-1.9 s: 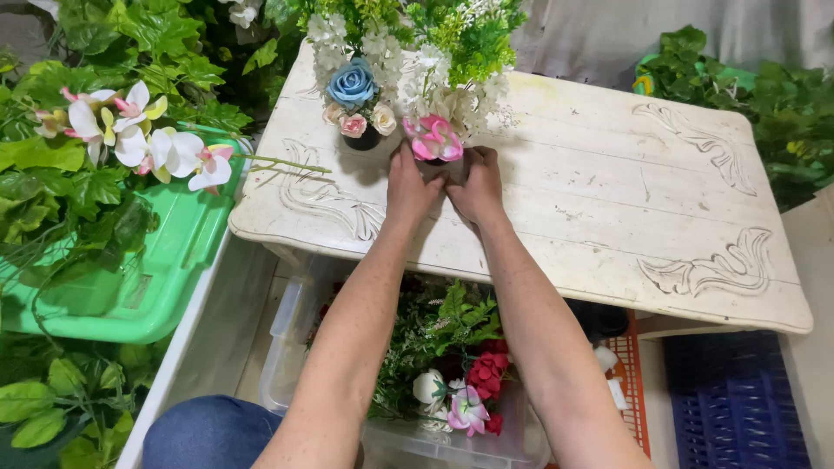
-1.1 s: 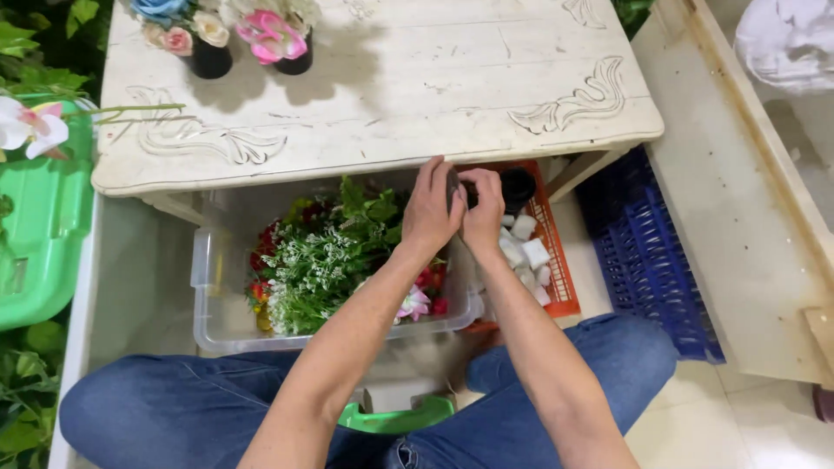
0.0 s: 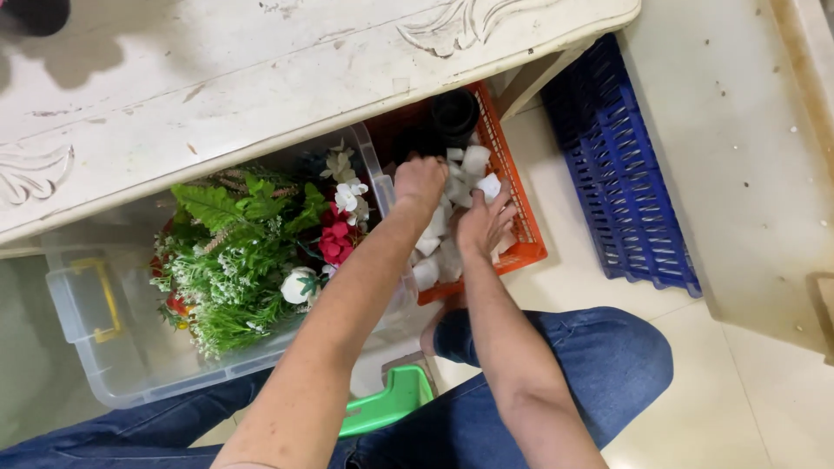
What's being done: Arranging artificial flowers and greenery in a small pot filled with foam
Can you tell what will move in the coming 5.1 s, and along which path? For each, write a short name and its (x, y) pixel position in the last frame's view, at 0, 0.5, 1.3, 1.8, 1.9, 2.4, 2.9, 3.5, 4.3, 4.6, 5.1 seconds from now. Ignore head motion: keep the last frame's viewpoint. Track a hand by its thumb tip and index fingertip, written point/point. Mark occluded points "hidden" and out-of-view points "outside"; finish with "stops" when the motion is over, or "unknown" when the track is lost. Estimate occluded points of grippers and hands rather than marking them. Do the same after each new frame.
small black plastic pot: hidden (436, 233) (401, 253) (400, 241) (404, 238) (384, 226) (384, 245) (367, 237) (361, 231) (362, 230) (371, 231)
white foam chunk: (489, 188) (483, 199) (462, 212) (349, 354) (342, 358) (468, 220) hidden hidden hidden hidden hidden
white foam block: hidden hidden hidden hidden hidden hidden hidden hidden (394, 200) (351, 227) (358, 233)
left hand: (430, 172)/(435, 173) (454, 257)/(416, 242) (420, 288)/(393, 235) (417, 267)/(371, 209) (416, 266)/(377, 208) (392, 249)/(356, 202) (390, 267)/(357, 216) (373, 260)/(340, 212) (334, 223)/(329, 195) (359, 238)/(338, 195) (378, 235)/(356, 198)
right hand: (477, 201)/(472, 195) (484, 200)/(491, 199) (465, 192)/(478, 201) (404, 260)/(430, 225) (395, 261)/(424, 246) (478, 209)/(482, 194) (451, 230)/(448, 188) (423, 226)/(423, 219) (394, 226)/(423, 189) (365, 260)/(364, 232) (462, 153)/(453, 144)

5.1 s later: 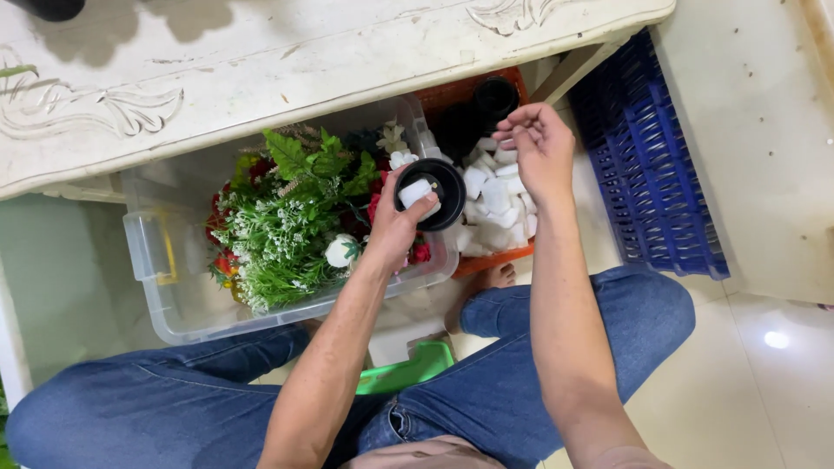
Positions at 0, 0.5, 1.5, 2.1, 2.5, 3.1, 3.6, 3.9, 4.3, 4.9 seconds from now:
small black plastic pot: (429, 194) (413, 201) (415, 193) (409, 198) (408, 197) (402, 200) (395, 205) (400, 209) (393, 209) (393, 215)
white foam block: (417, 195) (402, 204) (403, 196) (396, 201) (396, 201) (389, 205) (381, 208) (385, 209) (375, 210) (374, 215)
rough white foam block: hidden hidden hidden hidden (491, 167) (435, 172) (415, 199) (409, 209) stops
square white foam piece: hidden (479, 179) (505, 141) hidden hidden hidden hidden hidden hidden hidden
left hand: (437, 195)/(416, 164) (418, 203)/(399, 175) (418, 193)/(393, 161) (413, 197)/(390, 167) (411, 197)/(389, 168) (401, 202)/(380, 172) (394, 209)/(370, 171) (394, 218)/(377, 179) (381, 221)/(368, 170) (381, 220)/(374, 173)
right hand: (517, 127)/(510, 118) (467, 204)/(464, 192) (507, 152)/(510, 122) (478, 207)/(472, 193) (477, 179)/(497, 160) (449, 202)/(437, 174) (430, 222)/(398, 202) (420, 227)/(391, 214) (391, 222)/(404, 147) (395, 206)/(387, 170)

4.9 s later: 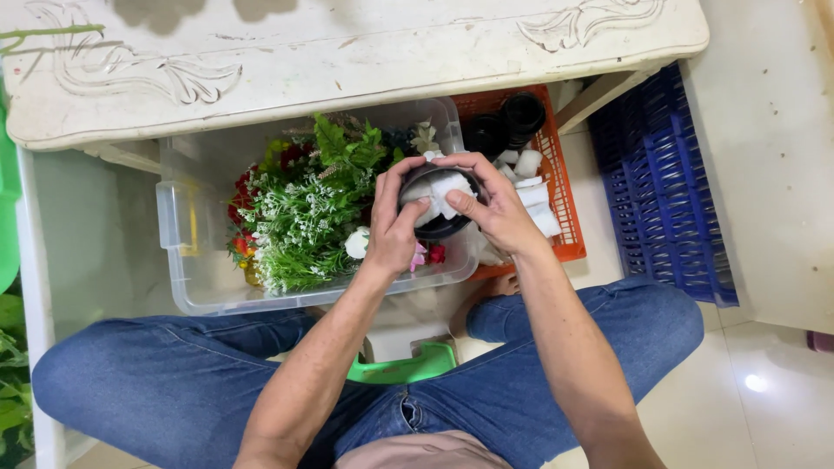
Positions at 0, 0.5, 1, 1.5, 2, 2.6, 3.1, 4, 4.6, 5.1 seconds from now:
small black plastic pot: (438, 199) (440, 200) (439, 202) (437, 207) (436, 211) (445, 224) (443, 221) (437, 214) (425, 214) (422, 224)
white foam block: (417, 199) (421, 199) (423, 204) (422, 205) (421, 209) (430, 218) (426, 214) (422, 214) (411, 215) (408, 223)
rough white foam block: (450, 194) (451, 193) (451, 195) (453, 200) (453, 206) (463, 217) (460, 213) (454, 212) (442, 208) (440, 219)
flat white foam slab: hidden hidden hidden hidden hidden hidden hidden (528, 148) (541, 156) (526, 191)
left hand: (424, 204)/(421, 159) (432, 199)/(428, 162) (453, 207)/(433, 172) (452, 210)/(431, 175) (447, 208)/(433, 179) (460, 223)/(450, 189) (457, 219)/(446, 182) (431, 184)/(442, 171) (422, 190)/(418, 168) (427, 204)/(421, 178)
right hand: (445, 189)/(439, 155) (442, 184)/(445, 162) (449, 179)/(446, 167) (473, 244)/(468, 222) (486, 216)/(480, 219) (480, 200)/(488, 178) (473, 208)/(487, 183) (543, 141)/(549, 116) (544, 157)/(563, 138) (482, 205)/(490, 199)

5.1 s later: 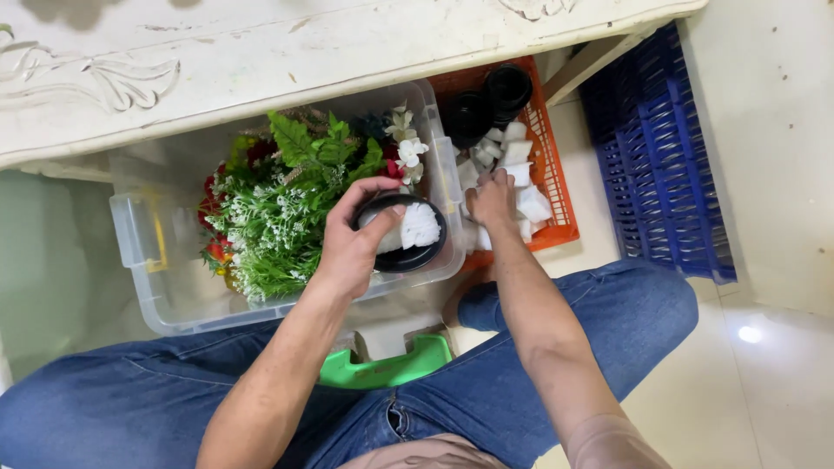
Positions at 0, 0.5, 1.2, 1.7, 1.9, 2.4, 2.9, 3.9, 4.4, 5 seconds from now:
small black plastic pot: (400, 232) (414, 225) (415, 237) (408, 249) (414, 253) (434, 245) (430, 244) (410, 222) (414, 225) (418, 225)
white foam block: (384, 232) (396, 221) (400, 236) (390, 248) (397, 249) (420, 242) (414, 239) (389, 219) (392, 221) (398, 223)
rough white foam block: (420, 225) (431, 221) (435, 236) (428, 247) (436, 249) (453, 244) (452, 241) (431, 214) stops
flat white foam piece: hidden hidden (507, 164) (509, 177) (508, 174) (505, 165) (502, 155) (511, 122) (418, 159) (414, 161)
left hand: (404, 210)/(396, 182) (421, 205)/(415, 177) (422, 215)/(421, 187) (415, 230)/(414, 198) (423, 231)/(422, 199) (440, 223)/(439, 206) (438, 230)/(436, 194) (419, 208)/(409, 169) (408, 207)/(390, 171) (428, 225)/(393, 179)
right hand: (470, 192)/(479, 184) (475, 178)/(483, 179) (506, 166)/(530, 152) (471, 190)/(483, 195) (489, 180)/(498, 172) (516, 169)/(515, 146) (498, 158)/(511, 144) (513, 117)/(508, 89) (415, 221)/(404, 172) (411, 219)/(402, 173)

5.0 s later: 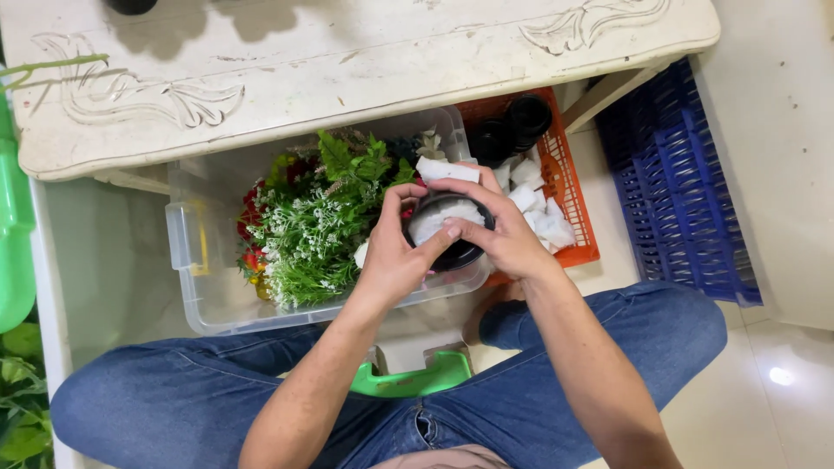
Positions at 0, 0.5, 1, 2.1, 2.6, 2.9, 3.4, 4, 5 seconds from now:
white foam block: (429, 228) (418, 227) (424, 231) (432, 240) (433, 248) (431, 248) hidden hidden (426, 240)
rough white foam block: (460, 218) (450, 212) (455, 215) (465, 229) (464, 244) (458, 241) (447, 235) (454, 234) (445, 210)
flat white foam piece: (447, 171) (553, 166) hidden hidden hidden hidden hidden hidden hidden
thin white foam piece: hidden hidden hidden (458, 206) (429, 225) (429, 222) (434, 213) (436, 216) (416, 206)
left hand: (457, 229)/(425, 188) (440, 216)/(421, 183) (444, 217)/(424, 185) (456, 238)/(440, 195) (457, 242)/(442, 205) (459, 246)/(447, 203) (432, 220)/(426, 178) (431, 219)/(429, 189) (432, 212)/(421, 190)
right hand: (441, 224)/(434, 182) (529, 185)/(536, 170) (485, 235)/(477, 228) (465, 212)/(477, 192) (442, 214)/(435, 223) (441, 222)/(438, 227) (442, 210)/(420, 186) (439, 206)/(426, 194) (485, 219)/(485, 199)

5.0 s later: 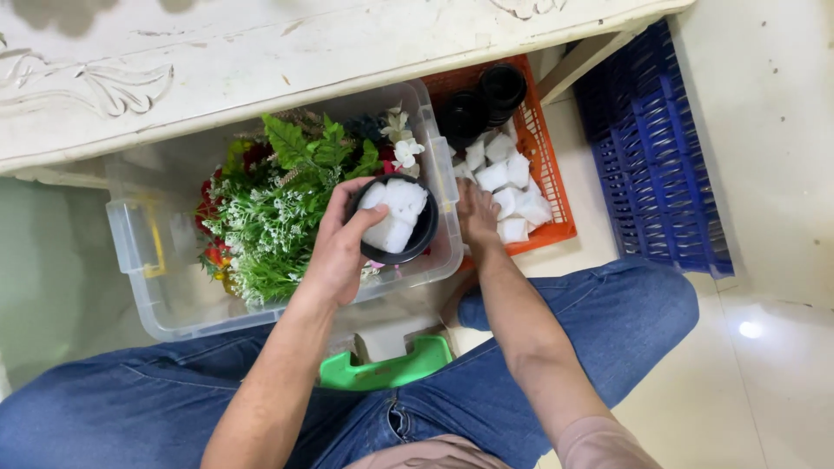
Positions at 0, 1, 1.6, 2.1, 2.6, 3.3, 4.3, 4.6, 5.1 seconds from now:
small black plastic pot: (392, 219) (402, 208) (401, 216) (402, 215) (404, 216) (406, 216) (417, 230) (416, 229) (423, 233)
white foam block: (387, 234) (415, 223) (418, 228) (417, 227) (420, 229) (418, 233) (428, 239) (425, 244) (428, 246)
rough white foam block: (407, 201) (391, 189) (383, 201) (382, 201) (386, 201) (386, 203) (406, 213) (403, 214) (415, 222)
thin white foam piece: (374, 198) (382, 228) hidden hidden hidden hidden hidden hidden hidden
rectangular white foam piece: hidden (476, 144) (464, 175) (416, 192) (423, 200) (414, 198) (447, 203) (440, 205) (446, 211)
left hand: (391, 205)/(380, 179) (386, 199)/(377, 181) (405, 209)/(383, 182) (405, 208)/(382, 179) (407, 209)/(380, 179) (404, 215)/(377, 185) (420, 230)/(392, 185) (418, 230)/(393, 186) (426, 234)/(404, 191)
right hand: (460, 201)/(460, 180) (480, 144)/(491, 104) (463, 189)/(507, 161) (418, 202)/(426, 187) (418, 213)/(458, 213) (405, 205)/(410, 186) (425, 206)/(447, 201) (428, 206)/(436, 194) (437, 219)/(450, 208)

